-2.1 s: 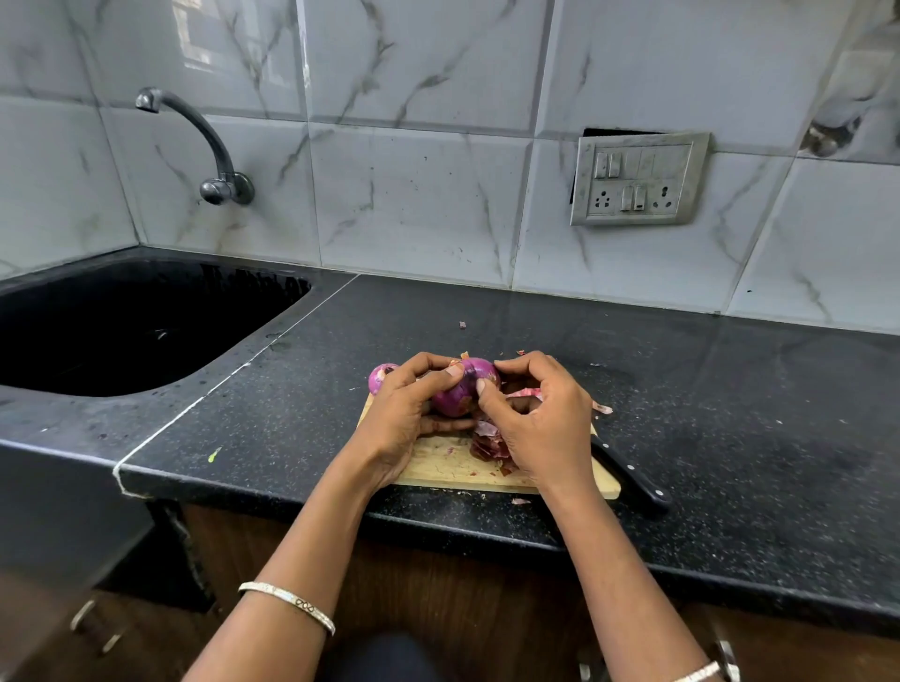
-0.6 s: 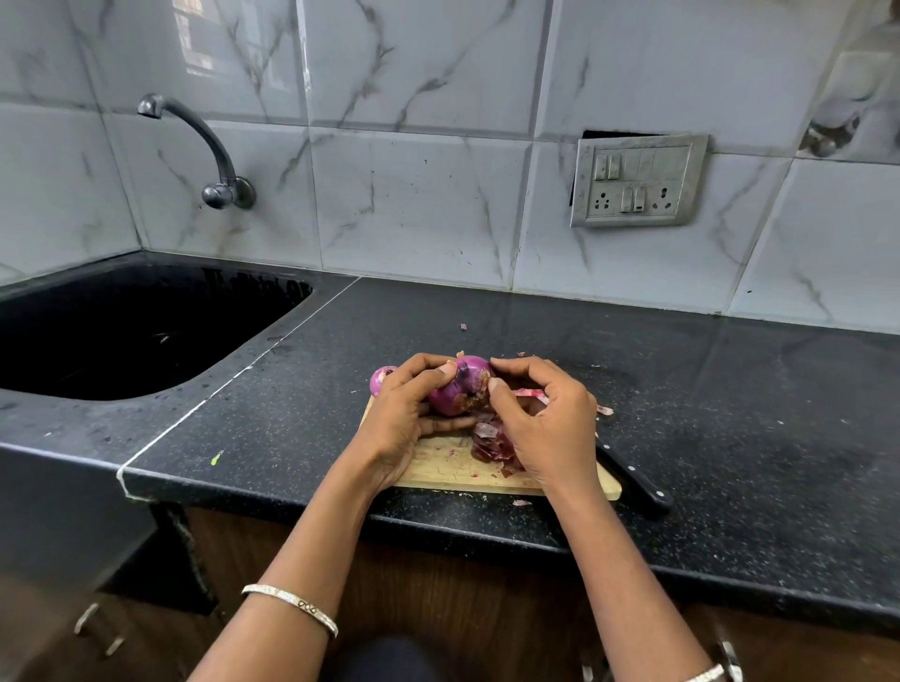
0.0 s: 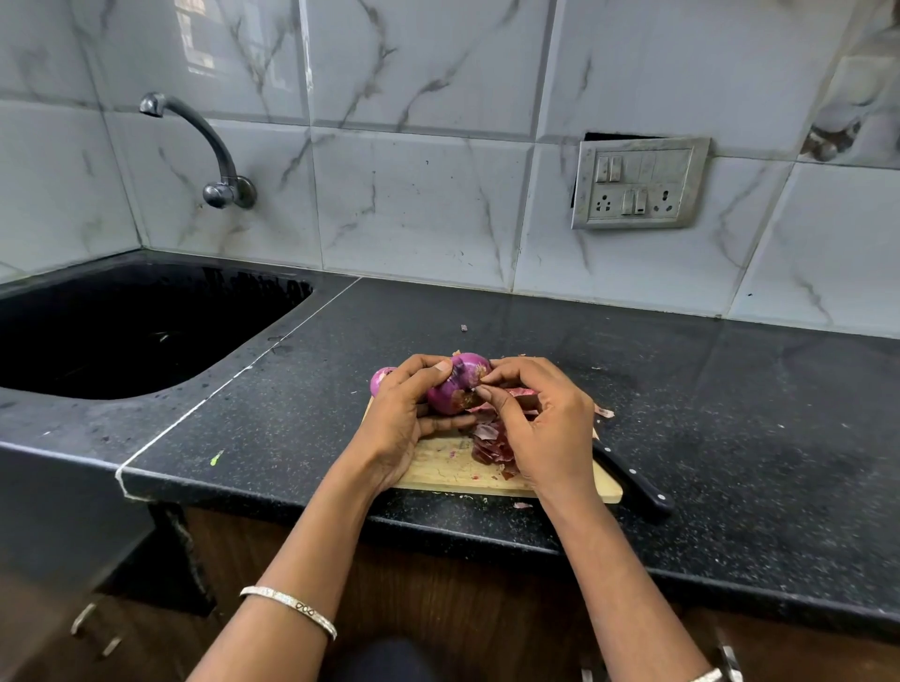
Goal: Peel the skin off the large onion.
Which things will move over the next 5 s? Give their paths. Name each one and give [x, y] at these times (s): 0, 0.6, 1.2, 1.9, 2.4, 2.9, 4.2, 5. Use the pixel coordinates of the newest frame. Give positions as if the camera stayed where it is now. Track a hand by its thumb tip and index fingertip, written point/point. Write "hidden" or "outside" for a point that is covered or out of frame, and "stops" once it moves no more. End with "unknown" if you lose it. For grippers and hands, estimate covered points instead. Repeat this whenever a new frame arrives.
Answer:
left hand: [447, 369]/[457, 376] [448, 371]/[459, 377] [448, 370]/[460, 377] [484, 405]/[477, 361] [473, 408]/[469, 362] [472, 406]/[464, 359] [460, 389]/[468, 365] [470, 414]/[472, 355]
right hand: [487, 385]/[488, 377] [488, 382]/[491, 376] [488, 379]/[493, 378] [496, 385]/[493, 361] [485, 371]/[477, 361] [484, 371]/[480, 355] [489, 371]/[487, 355] [492, 368]/[490, 356]

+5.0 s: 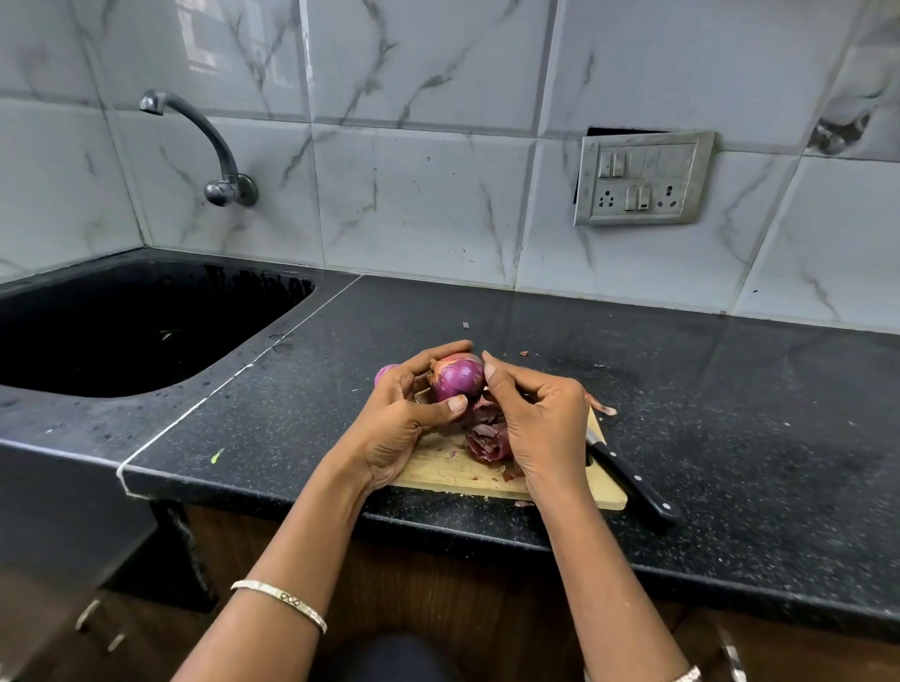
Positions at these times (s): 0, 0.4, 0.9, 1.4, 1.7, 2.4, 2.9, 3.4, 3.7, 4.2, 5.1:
large red onion: [458, 380] [454, 385] [447, 392] [448, 389] [446, 386] [439, 383] [443, 385] [452, 387] stops
left hand: [470, 412]/[473, 352] [473, 425]/[466, 357] [465, 444]/[465, 364] [461, 441]/[460, 359] [464, 433]/[455, 348] [463, 434]/[461, 358] [460, 436]/[459, 357] [463, 443]/[462, 364] [465, 441]/[457, 363] [459, 446]/[460, 371] [462, 445]/[460, 370]
right hand: [492, 365]/[491, 353] [479, 367]/[480, 354] [479, 378]/[471, 373] [482, 379]/[478, 372] [453, 388]/[464, 353] [469, 383]/[465, 363] [476, 385]/[477, 382] [504, 369]/[500, 367] [475, 379]/[480, 365] [488, 384]/[488, 389] [490, 381]/[492, 383]

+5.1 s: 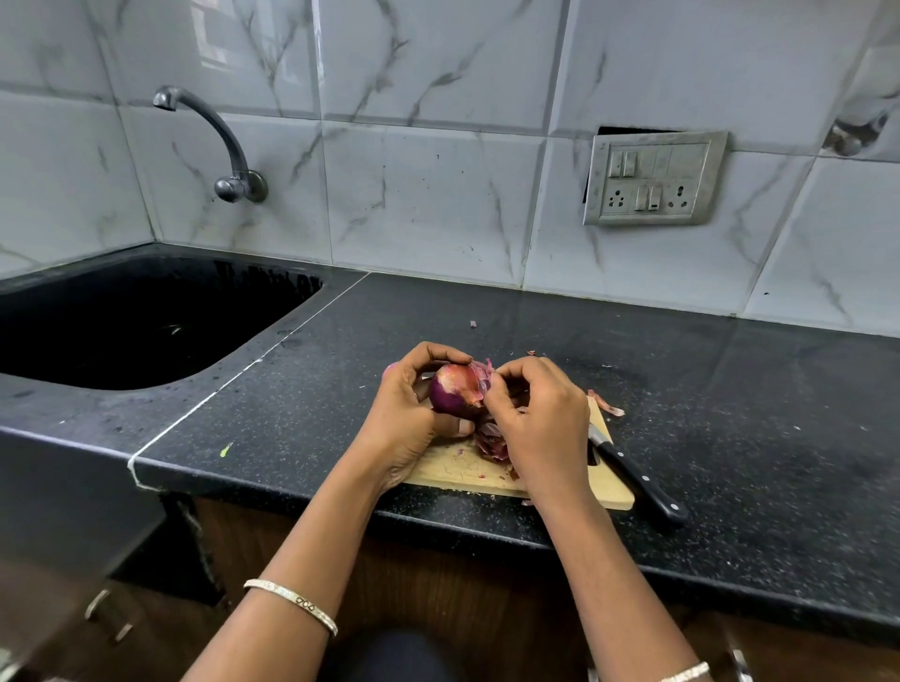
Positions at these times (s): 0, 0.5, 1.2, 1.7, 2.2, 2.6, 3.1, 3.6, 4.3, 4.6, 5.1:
large red onion: [458, 389] [455, 392] [455, 379] [458, 380] [453, 387] [456, 383] [456, 369] [458, 377] [463, 380] stops
left hand: [469, 443]/[468, 369] [459, 451]/[467, 375] [473, 431]/[448, 354] [478, 424]/[459, 356] [471, 438]/[468, 366] [470, 435]/[465, 363] [451, 361]/[453, 344] [449, 353]/[463, 354] [459, 360]/[463, 354] stops
right hand: [498, 380]/[500, 382] [517, 364]/[517, 369] [542, 378]/[544, 353] [489, 367]/[489, 358] [482, 372]/[489, 359] [483, 390]/[477, 353] [485, 369]/[484, 356] [487, 371]/[486, 360] [491, 372]/[489, 367] [493, 373]/[489, 367] [499, 376]/[496, 375]

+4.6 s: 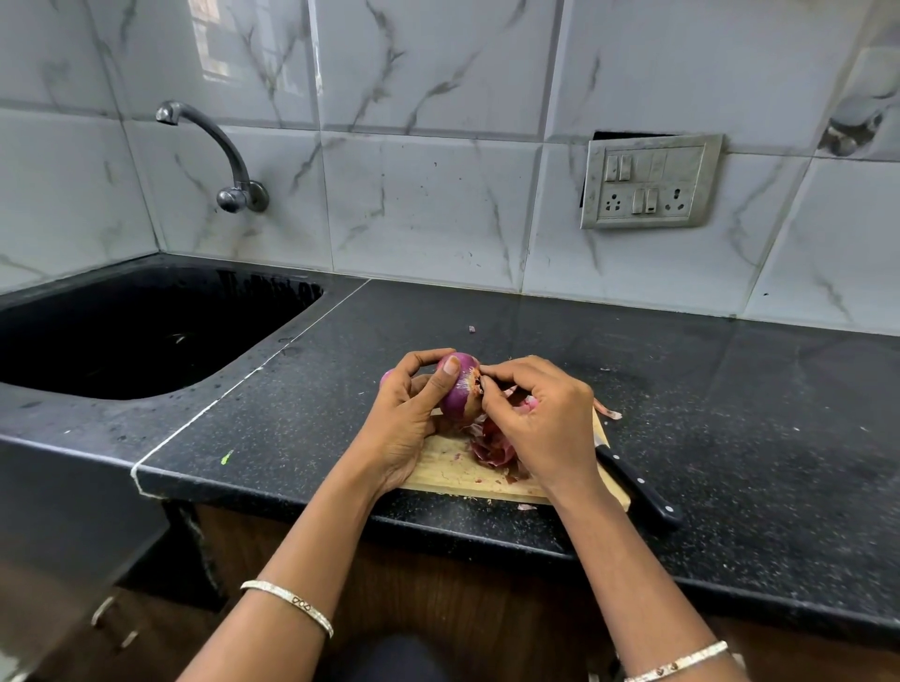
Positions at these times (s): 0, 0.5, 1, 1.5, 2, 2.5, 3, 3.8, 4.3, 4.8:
left hand: [454, 366]/[459, 358] [456, 367]/[461, 360] [440, 364]/[465, 363] [430, 360]/[460, 359] [417, 359]/[453, 359] [441, 351]/[470, 365] [456, 357]/[479, 372] [451, 355]/[477, 372] [449, 359]/[471, 368] [439, 359]/[464, 363]
right hand: [488, 378]/[485, 372] [495, 381]/[491, 380] [497, 372]/[499, 371] [524, 367]/[521, 363] [535, 366]/[535, 366] [475, 381]/[474, 367] [487, 378]/[485, 377] [487, 380]/[483, 376] [488, 379]/[484, 377] [481, 380]/[483, 366]

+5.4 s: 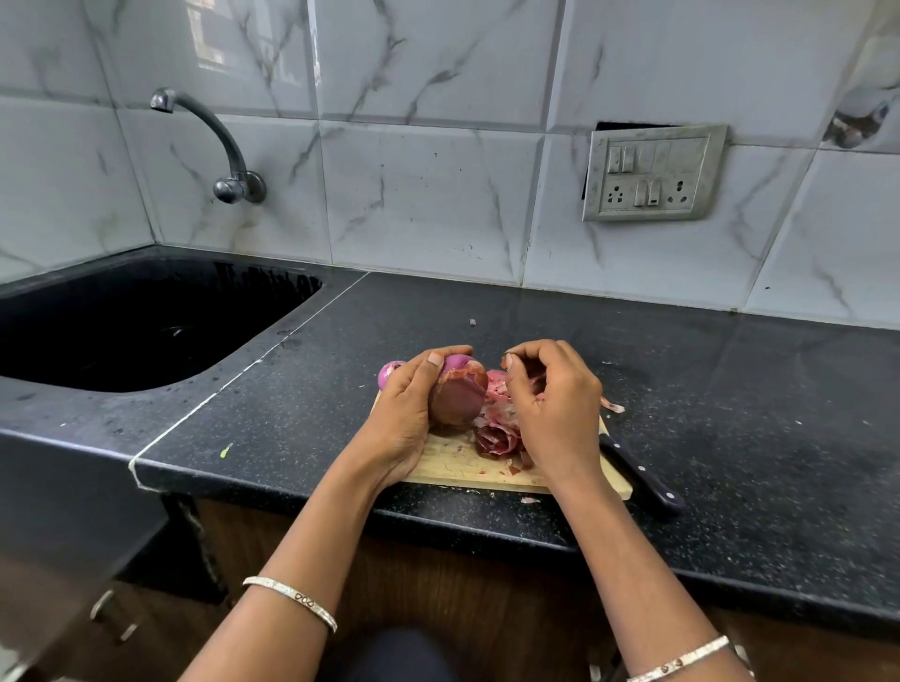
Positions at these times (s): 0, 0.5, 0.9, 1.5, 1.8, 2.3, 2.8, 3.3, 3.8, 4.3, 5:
right hand: [513, 358]/[510, 358] [477, 369]/[483, 366] [486, 370]/[486, 364] [504, 371]/[505, 372] [504, 371]/[495, 361] [512, 365]/[494, 372] [506, 355]/[490, 355] [481, 369]/[481, 361] [483, 368]/[488, 367] [496, 364]/[497, 365] [477, 373]/[480, 365]

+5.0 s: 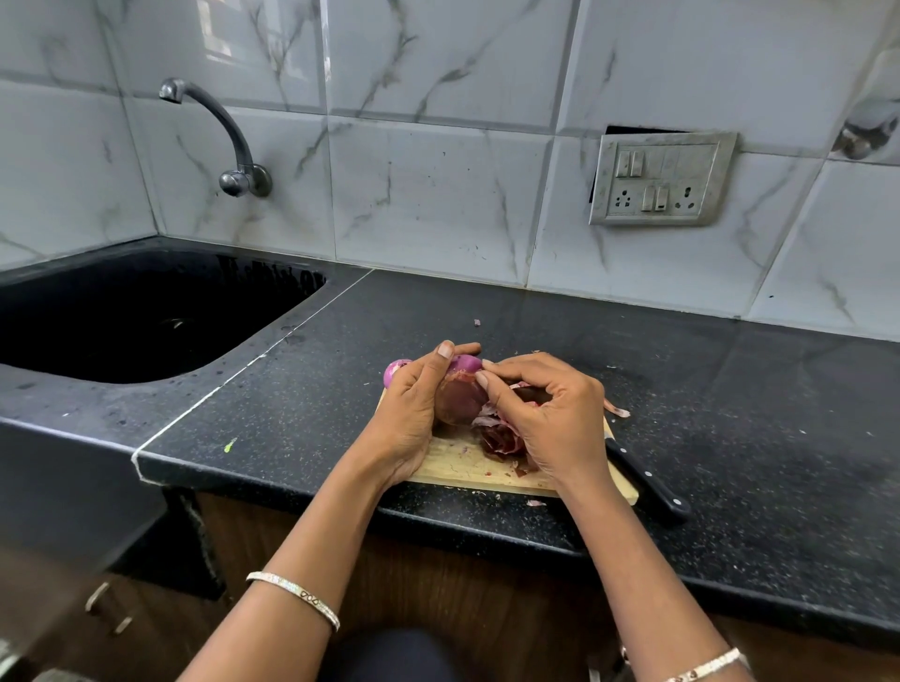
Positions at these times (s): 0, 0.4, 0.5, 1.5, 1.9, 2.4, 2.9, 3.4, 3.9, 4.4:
left hand: [446, 344]/[480, 353] [449, 348]/[480, 356] [452, 347]/[481, 355] [453, 349]/[479, 354] [452, 346]/[481, 356] [452, 353]/[476, 358] [461, 361]/[480, 356] [445, 360]/[472, 354] [451, 359]/[474, 353] [458, 361]/[477, 353]
right hand: [485, 374]/[488, 366] [492, 375]/[490, 378] [495, 374]/[491, 377] [496, 372]/[499, 373] [497, 373]/[497, 373] [506, 369]/[504, 368] [500, 363]/[500, 367] [527, 368]/[517, 356] [486, 370]/[488, 360] [493, 372]/[489, 372]

